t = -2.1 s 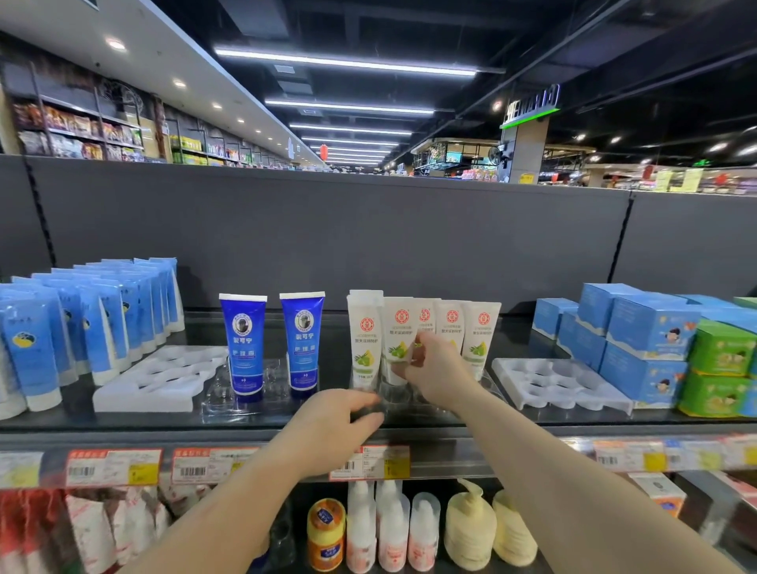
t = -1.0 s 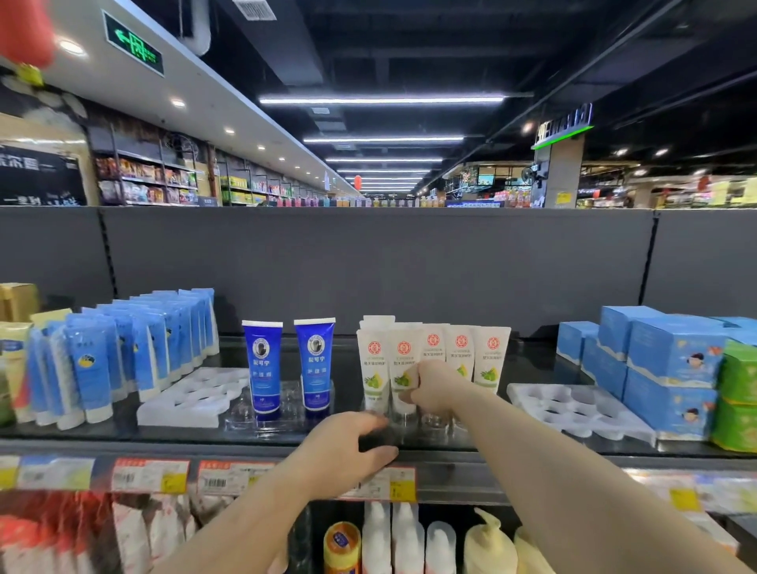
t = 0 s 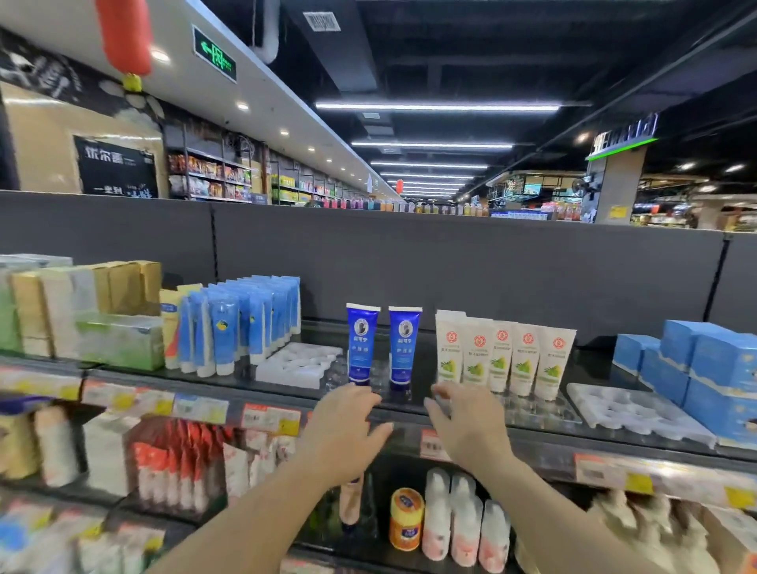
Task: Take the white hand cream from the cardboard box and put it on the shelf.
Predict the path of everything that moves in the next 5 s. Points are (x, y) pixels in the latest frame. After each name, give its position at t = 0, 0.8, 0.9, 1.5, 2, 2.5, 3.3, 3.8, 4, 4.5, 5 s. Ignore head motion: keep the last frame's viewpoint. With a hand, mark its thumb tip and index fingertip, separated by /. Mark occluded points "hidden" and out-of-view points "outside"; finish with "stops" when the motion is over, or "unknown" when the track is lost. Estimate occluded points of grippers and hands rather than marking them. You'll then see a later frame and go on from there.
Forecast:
left hand: (393, 417)/(384, 383) outside outside outside outside outside outside outside outside outside outside
right hand: (426, 397)/(428, 383) outside outside outside outside outside outside outside outside outside outside

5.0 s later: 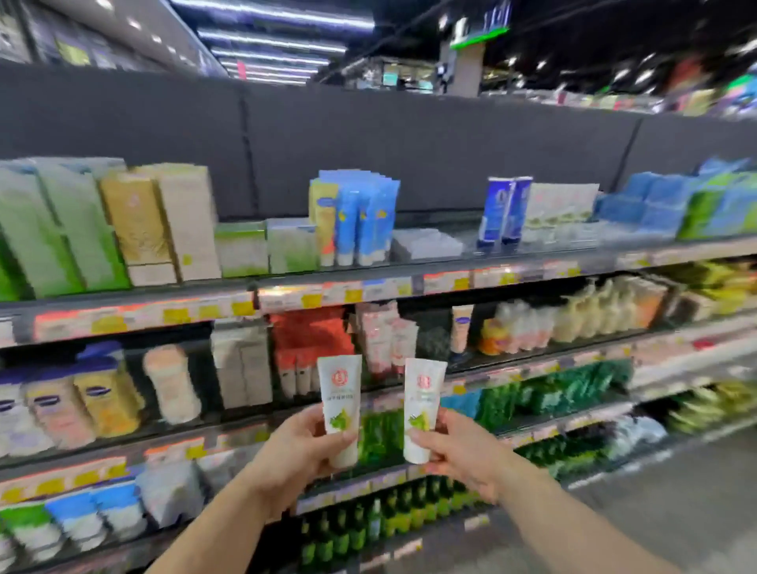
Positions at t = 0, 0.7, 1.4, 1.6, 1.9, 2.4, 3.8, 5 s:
white hand cream tube with green leaf: (421, 406) (668, 258) (582, 201) (573, 209) (568, 211) (588, 208) (588, 208) hidden
white hand cream tube with green leaf: (341, 407) (603, 248) (580, 210) (576, 211) (576, 211) (589, 205) (583, 214) hidden
left hand: (363, 437)/(355, 412) (609, 267)/(611, 258) (587, 224)/(585, 209) (584, 224)/(581, 210) (585, 225)/(580, 210) (595, 216)/(592, 203) (592, 231)/(583, 222) (399, 484)/(291, 474)
right hand: (408, 438)/(407, 422) (652, 271)/(647, 269) (581, 214)/(579, 208) (574, 223)/(569, 214) (569, 225)/(569, 224) (595, 221)/(587, 211) (586, 230)/(581, 223) (400, 445)/(357, 394)

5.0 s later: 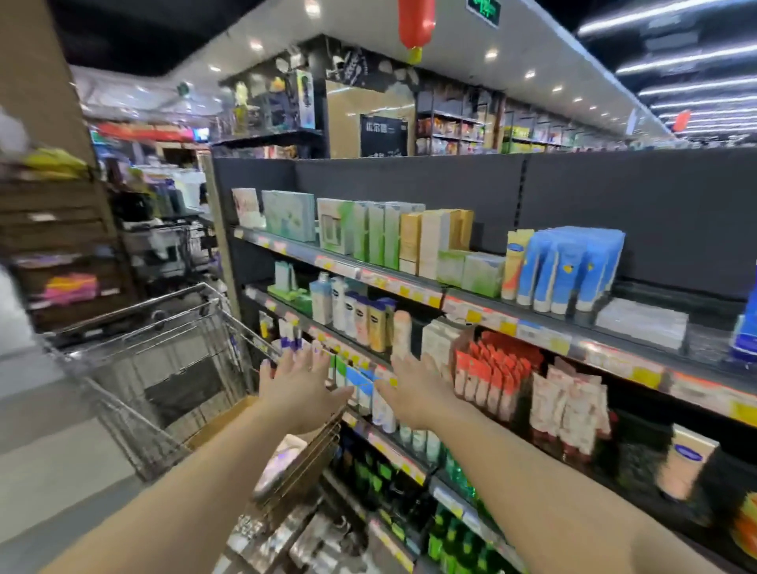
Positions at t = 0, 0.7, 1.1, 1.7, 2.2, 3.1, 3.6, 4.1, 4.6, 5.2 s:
white hand cream tube with green leaf: hidden hidden hidden (220, 451) (239, 434) (267, 415) (295, 371) (509, 478) outside outside
white hand cream tube with green leaf: hidden hidden hidden (245, 419) (245, 419) (242, 413) (271, 357) (442, 404) outside outside
left hand: (353, 382)/(329, 345) (227, 351)/(211, 339) (226, 388)/(217, 376) (212, 450)/(218, 447) (239, 410)/(239, 416) (242, 421)/(244, 425) (267, 374)/(272, 372) (425, 449)/(457, 436) outside outside
right hand: (376, 376)/(393, 353) (258, 344)/(274, 335) (267, 358)/(281, 352) (245, 423)/(261, 419) (230, 432)/(244, 428) (259, 411)/(261, 414) (282, 372)/(289, 376) (476, 493)/(504, 485) outside outside

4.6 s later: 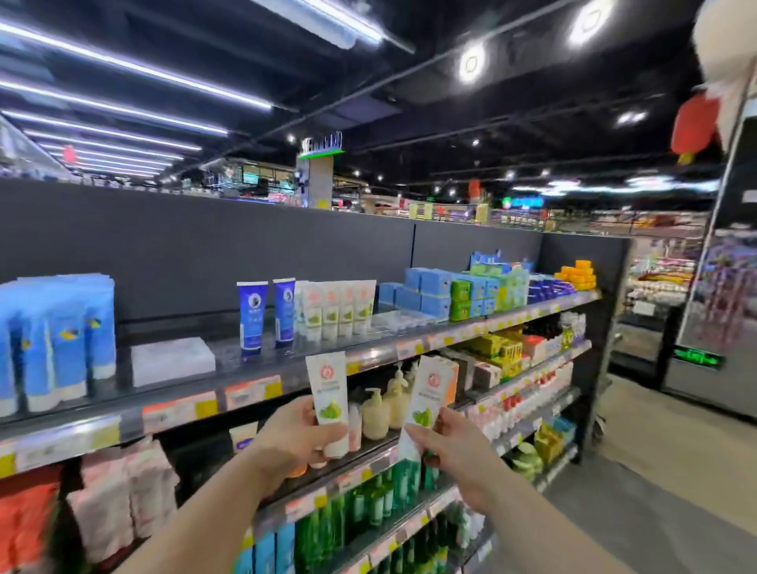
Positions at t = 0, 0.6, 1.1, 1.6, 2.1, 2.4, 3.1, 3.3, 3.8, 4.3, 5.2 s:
white hand cream tube with green leaf: (426, 404) (403, 293) (382, 296) (379, 296) (382, 297) (382, 297) (382, 297) (382, 297) (382, 297) (382, 297) hidden
white hand cream tube with green leaf: (330, 401) (353, 299) (348, 307) (350, 306) (354, 302) (366, 293) (317, 307) (318, 310) (315, 314) (321, 312) hidden
left hand: (342, 435)/(345, 417) (362, 317)/(362, 304) (359, 324)/(354, 310) (360, 322)/(356, 307) (363, 316)/(360, 303) (371, 303)/(371, 298) (310, 325)/(302, 318) (314, 325)/(307, 318) (321, 325)/(323, 321) (322, 322)/(328, 321) unknown
right hand: (407, 429)/(407, 419) (392, 307)/(395, 303) (374, 311)/(378, 303) (374, 311)/(376, 304) (380, 302)/(383, 299) (366, 312)/(359, 301) (319, 329)/(316, 320) (321, 330)/(319, 326) (322, 337)/(320, 334) (327, 325)/(327, 320) outside

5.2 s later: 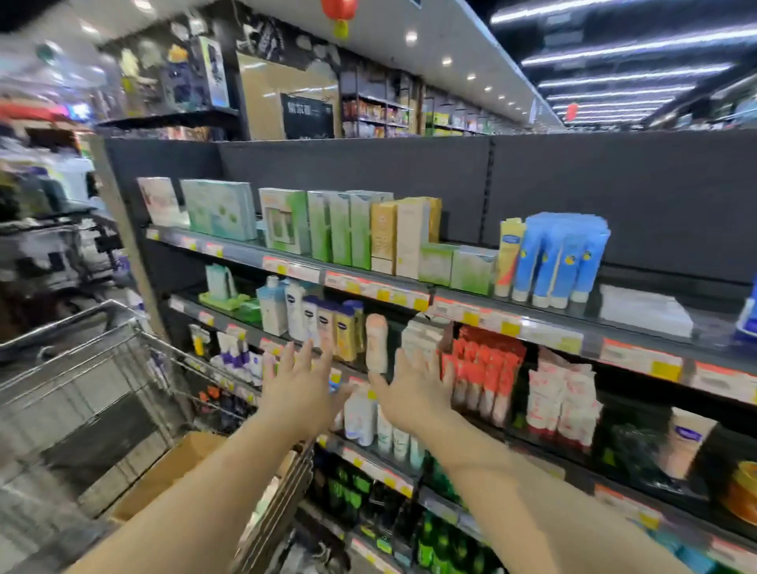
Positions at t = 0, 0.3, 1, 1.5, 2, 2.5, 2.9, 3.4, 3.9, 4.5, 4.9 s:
white hand cream tube with green leaf: hidden hidden hidden (172, 471) (183, 495) (219, 462) (226, 467) (223, 416) (343, 379) outside outside
white hand cream tube with green leaf: hidden hidden hidden (185, 474) (185, 474) (188, 472) (196, 489) (199, 413) (316, 358) outside outside
left hand: (355, 378)/(331, 339) (217, 381)/(194, 351) (162, 389)/(149, 375) (164, 473)/(164, 461) (178, 505)/(173, 501) (184, 476)/(183, 479) (194, 498)/(183, 503) (194, 428)/(195, 424) (307, 382)/(311, 374) outside outside
right hand: (375, 367)/(402, 340) (227, 368)/(258, 341) (174, 388)/(197, 374) (188, 443)/(212, 436) (201, 479)/(220, 473) (204, 468)/(207, 474) (213, 473)/(215, 478) (208, 421)/(214, 428) (321, 386)/(329, 393) outside outside

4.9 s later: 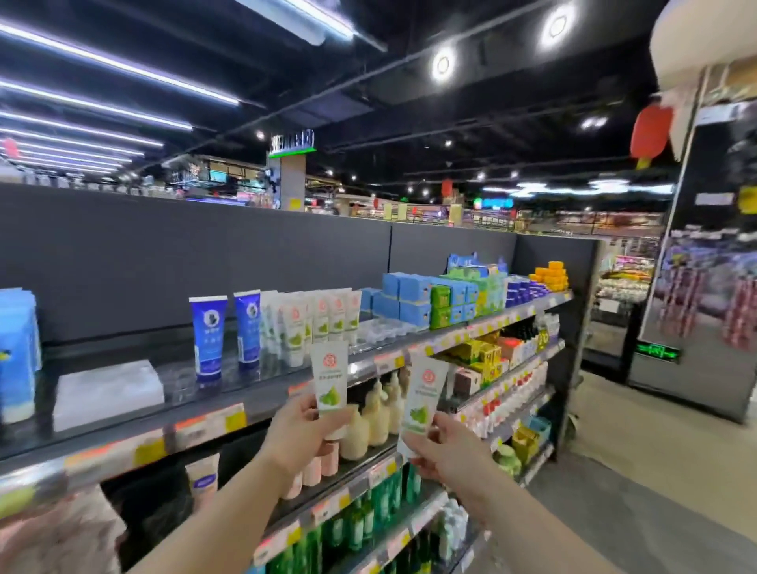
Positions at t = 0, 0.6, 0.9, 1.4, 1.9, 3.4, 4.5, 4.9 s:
white hand cream tube with green leaf: (421, 401) (332, 313) (308, 324) (305, 327) hidden (318, 323) stops
white hand cream tube with green leaf: (330, 386) (290, 328) (290, 325) (295, 327) (331, 309) (332, 319) (335, 320) (340, 319)
left hand: (347, 410)/(342, 399) (306, 345)/(302, 333) (305, 340)/(300, 328) (307, 342)/(301, 329) (339, 323)/(335, 317) (325, 355)/(312, 334) (328, 353)/(309, 325) (320, 369)/(292, 350)
right hand: (403, 434)/(405, 420) (320, 333)/(324, 327) (312, 347)/(308, 338) (310, 348)/(312, 345) (330, 340)/(320, 323) (328, 344)/(332, 332) (328, 337)/(331, 335) (330, 356)/(337, 340)

